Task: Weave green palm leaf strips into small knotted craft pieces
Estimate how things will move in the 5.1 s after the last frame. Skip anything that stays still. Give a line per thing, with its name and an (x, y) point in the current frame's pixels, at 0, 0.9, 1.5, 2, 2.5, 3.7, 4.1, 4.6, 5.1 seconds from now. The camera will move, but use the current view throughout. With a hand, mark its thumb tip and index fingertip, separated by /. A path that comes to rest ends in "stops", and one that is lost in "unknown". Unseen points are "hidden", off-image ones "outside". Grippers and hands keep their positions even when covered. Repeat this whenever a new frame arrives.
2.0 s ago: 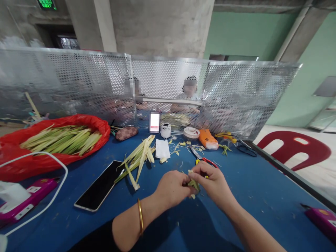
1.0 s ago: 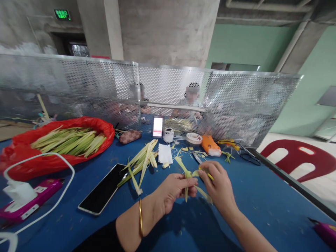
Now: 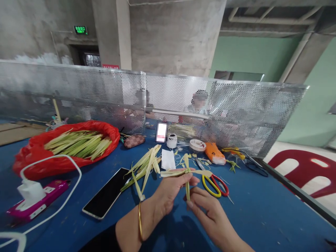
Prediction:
knotted green palm leaf piece: (188, 172) (191, 178) (199, 195) (202, 205) (203, 205) (195, 193) (195, 187) (193, 177) (192, 178)
left hand: (194, 173)/(195, 170) (197, 179)/(197, 181) (209, 196)/(204, 207) (212, 208)/(211, 221) (212, 206)/(209, 220) (202, 190)/(204, 198) (200, 183)/(200, 186) (200, 179)/(198, 176) (197, 178)/(195, 175)
right hand: (189, 200)/(190, 212) (205, 180)/(202, 197) (202, 178)/(202, 179) (196, 189)/(201, 194) (198, 185)/(202, 193) (197, 182)/(196, 190) (198, 181)/(196, 183) (189, 188)/(191, 199) (189, 191)/(193, 207)

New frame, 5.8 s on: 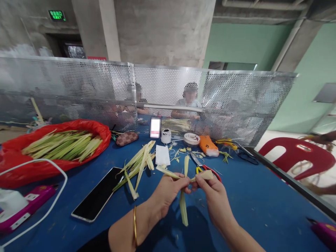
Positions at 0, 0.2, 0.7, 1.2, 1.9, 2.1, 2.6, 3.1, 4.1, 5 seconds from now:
knotted green palm leaf piece: (186, 181) (186, 181) (187, 175) (188, 177) (186, 180) (184, 180) (189, 190) (181, 180) (182, 179) (187, 178)
left hand: (193, 178)/(190, 184) (192, 179)/(190, 185) (187, 172)/(190, 175) (188, 175)/(189, 175) (189, 175)/(189, 178) (188, 175)/(187, 182) (197, 187)/(193, 199) (185, 169)/(187, 178) (188, 175)/(185, 183) (187, 177)/(191, 178)
right hand: (195, 175)/(195, 185) (198, 174)/(198, 186) (192, 176)/(190, 173) (190, 180)/(185, 184) (189, 180)/(184, 183) (210, 167)/(205, 170) (190, 182)/(190, 187) (186, 194)/(179, 192) (178, 202)/(172, 203) (192, 176)/(198, 186)

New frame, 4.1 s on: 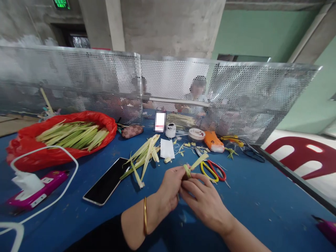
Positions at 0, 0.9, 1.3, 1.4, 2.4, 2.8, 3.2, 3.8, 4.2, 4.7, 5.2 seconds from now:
knotted green palm leaf piece: (187, 171) (192, 170) (194, 170) (192, 168) (193, 171) (195, 172) (191, 168) (189, 164) (189, 165) (192, 166) (193, 169)
left hand: (193, 167)/(191, 174) (192, 169)/(196, 170) (201, 172)/(200, 170) (199, 170)/(197, 168) (198, 174)/(197, 175) (205, 180)/(202, 176) (196, 171)/(194, 169) (194, 167)/(193, 165) (194, 168)/(193, 164) (198, 169)/(196, 166) (195, 173)/(192, 169)
right hand: (183, 192)/(177, 192) (197, 168)/(203, 178) (196, 170)/(201, 178) (196, 170)/(198, 175) (202, 173)/(192, 171) (199, 169)/(203, 181) (197, 171)/(196, 175) (203, 175)/(199, 166) (200, 172)/(198, 174) (204, 167)/(202, 169) (199, 172)/(195, 174)

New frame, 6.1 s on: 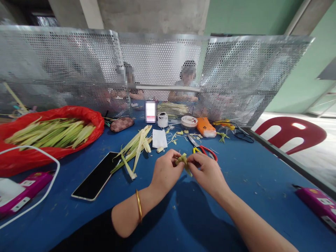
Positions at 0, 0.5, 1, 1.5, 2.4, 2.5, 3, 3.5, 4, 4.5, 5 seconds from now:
knotted green palm leaf piece: (183, 160) (178, 154) (183, 157) (184, 160) (192, 172) (194, 176) (197, 183) (187, 167) (182, 159) (177, 149) (181, 152)
left hand: (183, 163)/(183, 160) (182, 155)/(177, 154) (186, 160)/(182, 158) (184, 162)/(183, 160) (188, 176)/(191, 176) (191, 180)/(193, 180) (206, 192)/(201, 196) (195, 166)/(197, 171) (187, 154)/(189, 159) (186, 154)/(187, 151) (187, 152)/(189, 153)
right hand: (190, 162)/(186, 166) (187, 165)/(182, 162) (189, 155)/(187, 154) (185, 160)/(189, 166) (191, 155)/(193, 161) (193, 153)/(194, 159) (185, 160)/(189, 166) (187, 155)/(192, 164) (192, 150)/(191, 154) (181, 161)/(184, 161) (183, 163)/(186, 172)

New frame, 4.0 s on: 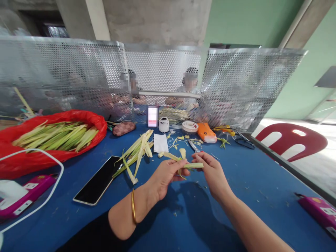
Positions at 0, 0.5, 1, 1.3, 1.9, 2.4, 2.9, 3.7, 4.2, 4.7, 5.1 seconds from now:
knotted green palm leaf piece: (183, 164) (179, 154) (183, 157) (182, 156) (182, 157) (179, 154) (181, 163) (182, 162) (189, 179) (193, 187) (188, 170)
left hand: (189, 159)/(191, 165) (188, 159)/(188, 156) (189, 157)/(190, 159) (191, 161)/(188, 156) (186, 158)/(185, 157) (184, 156)/(182, 154) (188, 163)/(184, 163) (187, 163)/(187, 160) (199, 180)/(199, 190) (203, 189)/(196, 200) (190, 161)/(196, 173)
right hand: (194, 156)/(193, 160) (183, 166)/(186, 166) (185, 168)/(187, 177) (186, 168)/(189, 178) (181, 169)/(182, 175) (187, 160)/(186, 168) (191, 160)/(193, 166) (187, 164)/(189, 173) (186, 168)/(186, 173) (187, 167)/(189, 173) (195, 154)/(193, 161)

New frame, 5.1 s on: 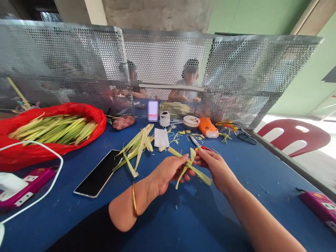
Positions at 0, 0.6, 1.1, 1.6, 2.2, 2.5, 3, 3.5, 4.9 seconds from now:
knotted green palm leaf piece: (189, 164) (194, 170) (186, 152) (185, 153) (184, 153) (184, 155) (182, 155) (184, 155) (190, 177)
left hand: (192, 155)/(197, 168) (198, 168)/(198, 176) (193, 156)/(192, 152) (191, 155)/(190, 153) (189, 158)/(189, 154) (191, 157)/(186, 159) (188, 155)/(183, 157) (189, 153)/(186, 156) (201, 183)/(191, 188)
right hand: (197, 148)/(194, 155) (191, 155)/(192, 161) (191, 156)/(191, 166) (184, 163)/(185, 172) (189, 158)/(189, 159) (190, 159)/(190, 167) (192, 159)/(192, 168) (189, 160)/(190, 169) (188, 161)/(193, 169)

